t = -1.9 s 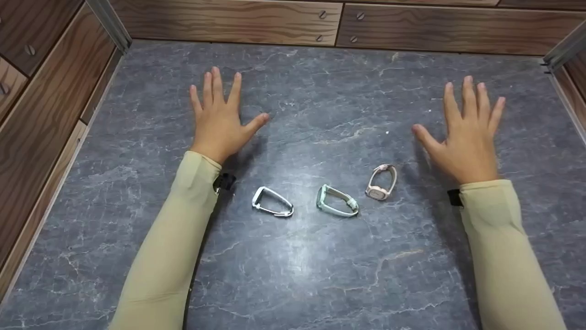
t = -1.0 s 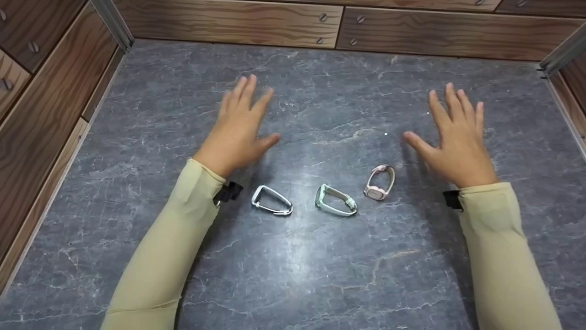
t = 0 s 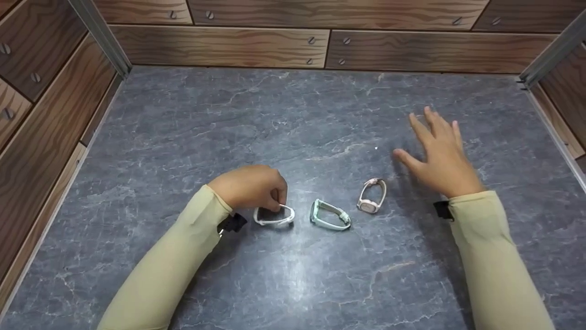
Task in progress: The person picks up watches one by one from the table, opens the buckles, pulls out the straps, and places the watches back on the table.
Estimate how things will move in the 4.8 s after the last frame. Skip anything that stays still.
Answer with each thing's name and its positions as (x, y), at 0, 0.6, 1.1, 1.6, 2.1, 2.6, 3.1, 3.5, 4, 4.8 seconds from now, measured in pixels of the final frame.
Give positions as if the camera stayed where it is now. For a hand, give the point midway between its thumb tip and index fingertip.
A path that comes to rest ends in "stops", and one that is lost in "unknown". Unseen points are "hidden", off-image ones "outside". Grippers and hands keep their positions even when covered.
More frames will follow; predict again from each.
white wristwatch: (274, 216) (318, 144) (339, 158) (342, 166) (342, 165) (344, 165) (345, 163) (342, 171) (341, 173) (340, 163)
left hand: (287, 211) (324, 146) (343, 163) (350, 169) (352, 167) (351, 167) (349, 161) (352, 166) (351, 169) (344, 158)
right hand: (407, 140) (404, 139) (357, 157) (352, 167) (352, 172) (352, 171) (355, 171) (353, 170) (352, 172) (357, 175)

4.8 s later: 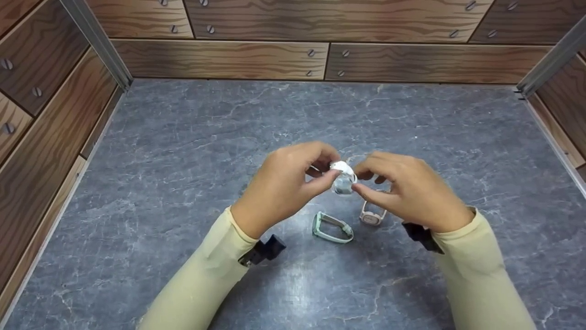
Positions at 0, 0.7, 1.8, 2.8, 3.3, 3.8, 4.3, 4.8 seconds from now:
white wristwatch: (342, 178) (343, 182) (349, 187) (348, 187) (347, 183) (343, 177) (343, 185) (344, 191)
left hand: (346, 172) (356, 184) (353, 190) (352, 191) (349, 187) (351, 178) (356, 186) (358, 190)

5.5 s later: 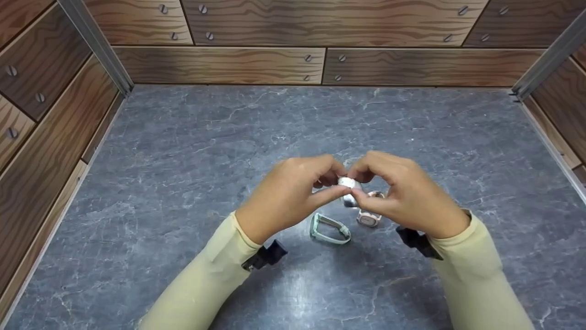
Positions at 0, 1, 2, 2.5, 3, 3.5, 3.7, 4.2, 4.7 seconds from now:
left hand: (355, 190) (343, 195) (345, 199) (347, 192) (347, 196) (349, 189) (354, 185) (349, 191) (349, 190)
right hand: (357, 191) (352, 196) (350, 202) (352, 195) (352, 199) (354, 192) (357, 188) (352, 195) (352, 194)

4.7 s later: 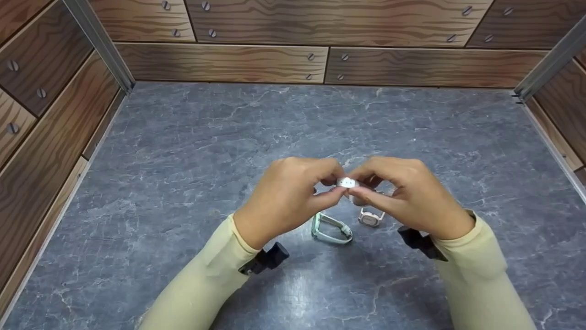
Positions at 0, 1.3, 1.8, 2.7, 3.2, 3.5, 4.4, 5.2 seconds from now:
white wristwatch: (349, 185) (349, 185) (350, 180) (351, 178) (356, 176) (358, 174) (357, 169) (351, 174)
left hand: (352, 189) (353, 190) (355, 184) (357, 182) (361, 177) (360, 175) (358, 168) (356, 171)
right hand: (355, 194) (354, 194) (357, 189) (358, 182) (362, 178) (365, 177) (364, 169) (361, 177)

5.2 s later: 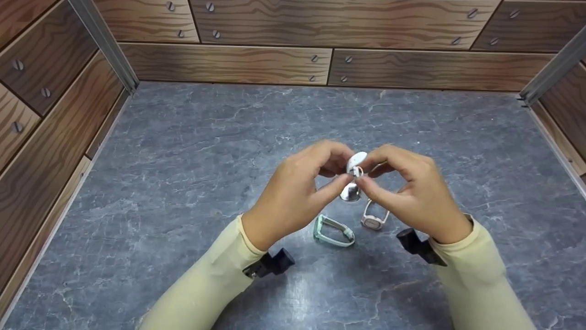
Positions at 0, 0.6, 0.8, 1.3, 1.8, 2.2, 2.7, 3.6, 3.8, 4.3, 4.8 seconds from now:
white wristwatch: (354, 177) (353, 179) (352, 180) (355, 185) (356, 182) (360, 185) (362, 187) (360, 191) (356, 192) (355, 204) (358, 202)
left hand: (360, 174) (357, 178) (361, 178) (365, 176) (365, 173) (368, 187) (368, 189) (365, 185) (366, 185) (368, 190) (369, 192)
right hand: (365, 180) (363, 184) (364, 184) (361, 193) (359, 192) (363, 195) (362, 197) (360, 196) (357, 195) (364, 198) (365, 199)

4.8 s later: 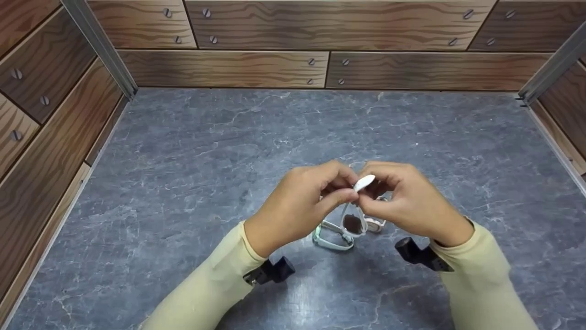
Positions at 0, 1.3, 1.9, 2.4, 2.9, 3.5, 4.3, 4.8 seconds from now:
white wristwatch: (355, 205) (357, 201) (359, 199) (357, 199) (357, 194) (351, 185) stops
left hand: (365, 195) (367, 196) (367, 198) (367, 198) (364, 196) (360, 185) (362, 179) (363, 177)
right hand: (362, 202) (366, 198) (367, 201) (364, 201) (369, 197) (368, 192) (359, 189) (361, 187)

